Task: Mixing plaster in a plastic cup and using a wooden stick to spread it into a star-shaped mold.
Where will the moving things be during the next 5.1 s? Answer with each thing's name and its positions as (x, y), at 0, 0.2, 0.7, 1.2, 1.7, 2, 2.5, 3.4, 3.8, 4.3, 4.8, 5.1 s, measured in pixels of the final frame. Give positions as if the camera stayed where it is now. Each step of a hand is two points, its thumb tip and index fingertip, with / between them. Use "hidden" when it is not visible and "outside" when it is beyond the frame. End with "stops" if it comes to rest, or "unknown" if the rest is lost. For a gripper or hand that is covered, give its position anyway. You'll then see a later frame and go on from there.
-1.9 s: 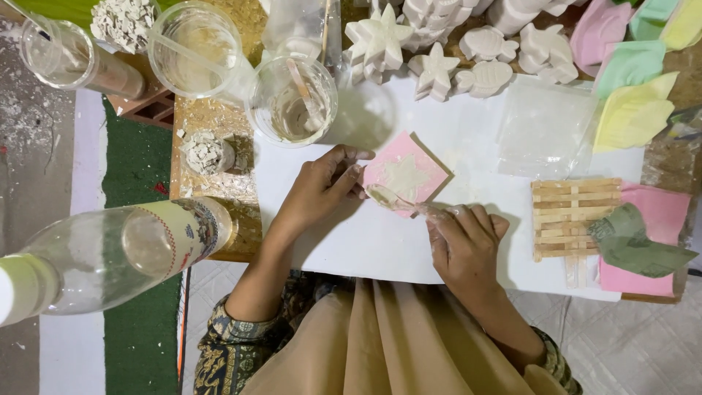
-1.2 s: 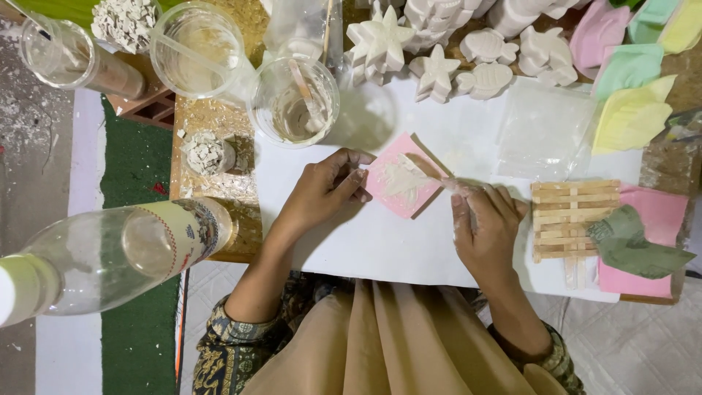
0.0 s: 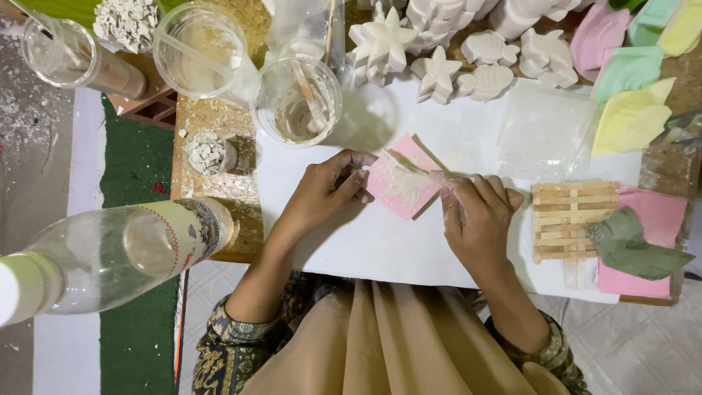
plaster-coated plastic spoon: (423, 173) (413, 181) (420, 180) (454, 159) (442, 162) (443, 157) (432, 171) (426, 175) (429, 151) (418, 153) stops
left hand: (363, 173)/(370, 167) (361, 174)/(368, 168) (361, 164)/(367, 163) (365, 169)/(362, 158) (375, 195)/(373, 169) (363, 165)/(370, 150) (362, 159)/(369, 151) (368, 165)/(368, 169) (368, 156)/(369, 152) (371, 197)/(372, 170) (363, 184)/(373, 159) (359, 179)/(371, 159)
right hand: (447, 187)/(446, 192) (435, 193)/(436, 198) (438, 186)/(435, 196) (478, 174)/(468, 168) (472, 177)/(459, 170) (469, 166)/(456, 162) (462, 182)/(453, 185) (454, 181)/(448, 185) (455, 162)/(445, 158) (451, 161)/(444, 166) (451, 157)/(440, 157) (450, 158)/(440, 160)

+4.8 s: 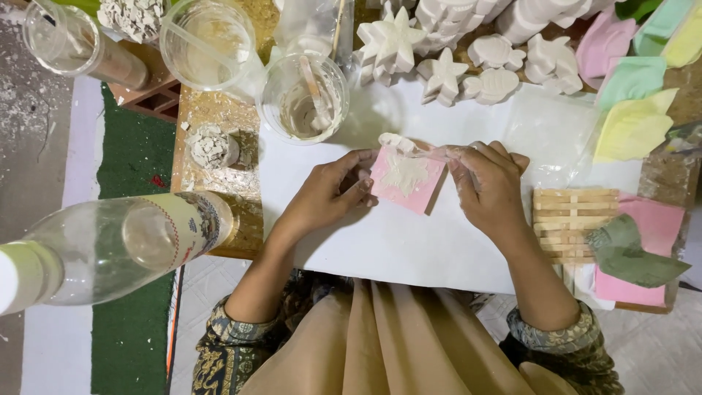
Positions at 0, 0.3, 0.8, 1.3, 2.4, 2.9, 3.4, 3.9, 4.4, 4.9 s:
plaster-coated plastic spoon: (421, 151) (422, 151) (428, 148) (432, 143) (420, 178) (424, 181) (420, 189) (419, 192) (441, 181) (427, 195)
left hand: (367, 183)/(378, 158) (363, 177)/(375, 158) (366, 171)/(376, 156) (363, 155)/(370, 153) stops
right hand: (456, 159)/(444, 158) (454, 160)/(444, 161) (457, 157)/(449, 163) (466, 148)/(454, 150) (451, 181)/(447, 186) (461, 193)/(453, 190) (448, 201)/(440, 197) (447, 205)/(439, 200) (465, 197)/(456, 192) (452, 210)/(445, 205)

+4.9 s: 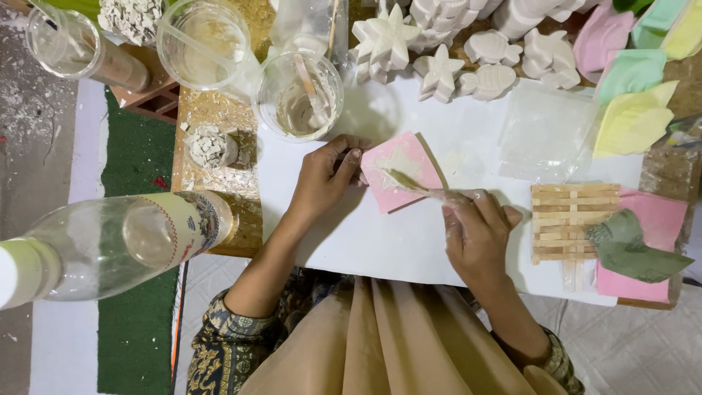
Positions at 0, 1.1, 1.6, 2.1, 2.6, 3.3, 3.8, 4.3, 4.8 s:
plaster-coated plastic spoon: (423, 191) (434, 180) (424, 190) (420, 194) (440, 178) (440, 179) (459, 167) (439, 172) (414, 177)
right hand: (448, 206)/(441, 202) (466, 199)/(461, 198) (455, 204)/(448, 207) (456, 206)/(440, 207) (475, 190)/(461, 198) (478, 192)/(464, 200) (489, 183)/(479, 181) (456, 191)/(455, 188) (441, 196)/(437, 195)

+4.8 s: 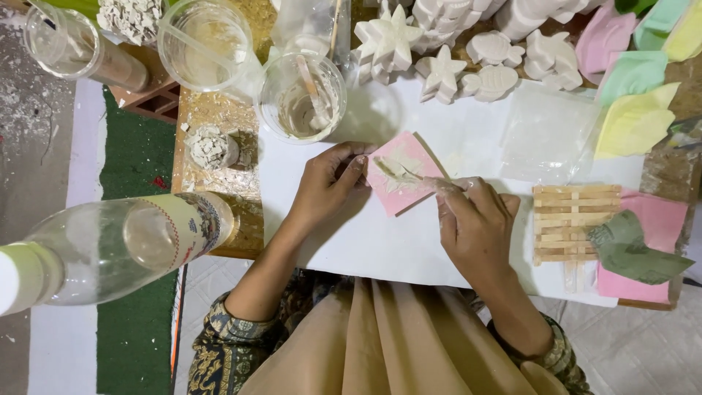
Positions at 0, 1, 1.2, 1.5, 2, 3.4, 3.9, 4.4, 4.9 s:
plaster-coated plastic spoon: (417, 178) (405, 186) (398, 192) (420, 182) (448, 185) (411, 189) (433, 173) (384, 199) (397, 184)
left hand: (360, 157)/(371, 151) (355, 159)/(369, 147) (360, 160)/(372, 148) (361, 167)/(373, 155) (360, 187)/(362, 158) (370, 199)/(375, 168) stops
right hand: (444, 196)/(441, 196) (428, 206)/(422, 198) (428, 211)/(422, 204) (440, 201)/(436, 197) (466, 205)/(458, 196) (433, 212)/(429, 203) (454, 197)/(449, 187) (416, 218)/(406, 210) (423, 203)/(417, 200)

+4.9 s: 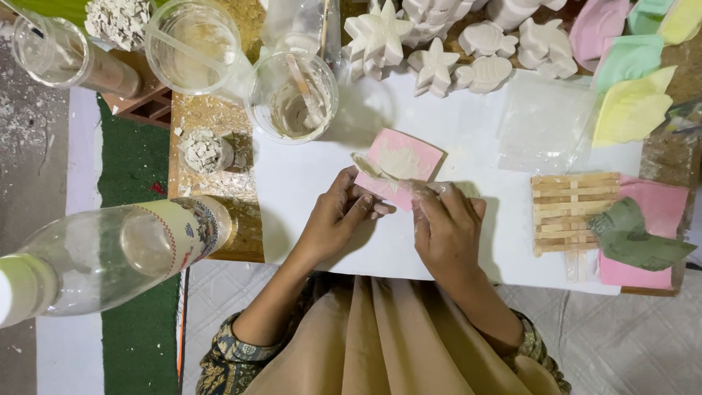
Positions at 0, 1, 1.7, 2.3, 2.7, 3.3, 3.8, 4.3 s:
plaster-coated plastic spoon: (393, 181) (409, 172) (418, 190) (425, 189) (405, 200) (406, 185) (397, 188) (408, 196)
right hand: (419, 199)/(414, 197) (434, 194)/(430, 188) (446, 208)/(437, 205) (449, 206)/(441, 199) (431, 213)/(419, 208) (433, 199)/(422, 196) (426, 202)/(418, 197) (438, 212)/(429, 209)

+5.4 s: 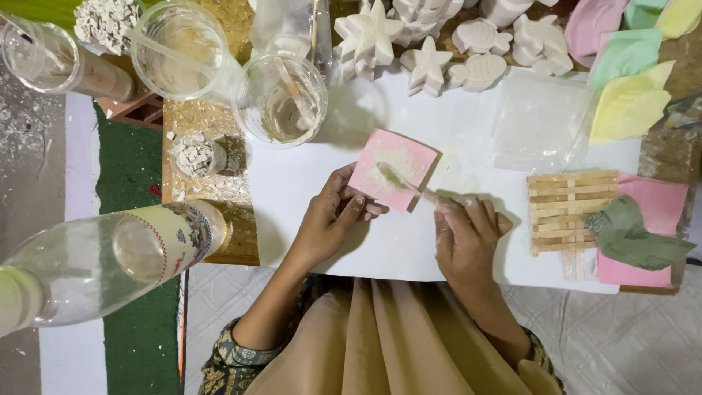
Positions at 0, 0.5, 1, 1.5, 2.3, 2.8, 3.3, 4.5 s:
plaster-coated plastic spoon: (415, 189) (417, 183) (409, 177) (404, 174) (409, 163) (418, 167) (411, 192) (418, 198)
right hand: (440, 209)/(433, 201) (442, 203)/(437, 199) (434, 200)/(429, 194) (432, 195)/(426, 187) (437, 185)/(432, 184) (446, 190)/(440, 182) (431, 211)/(423, 203) (443, 217)/(437, 212)

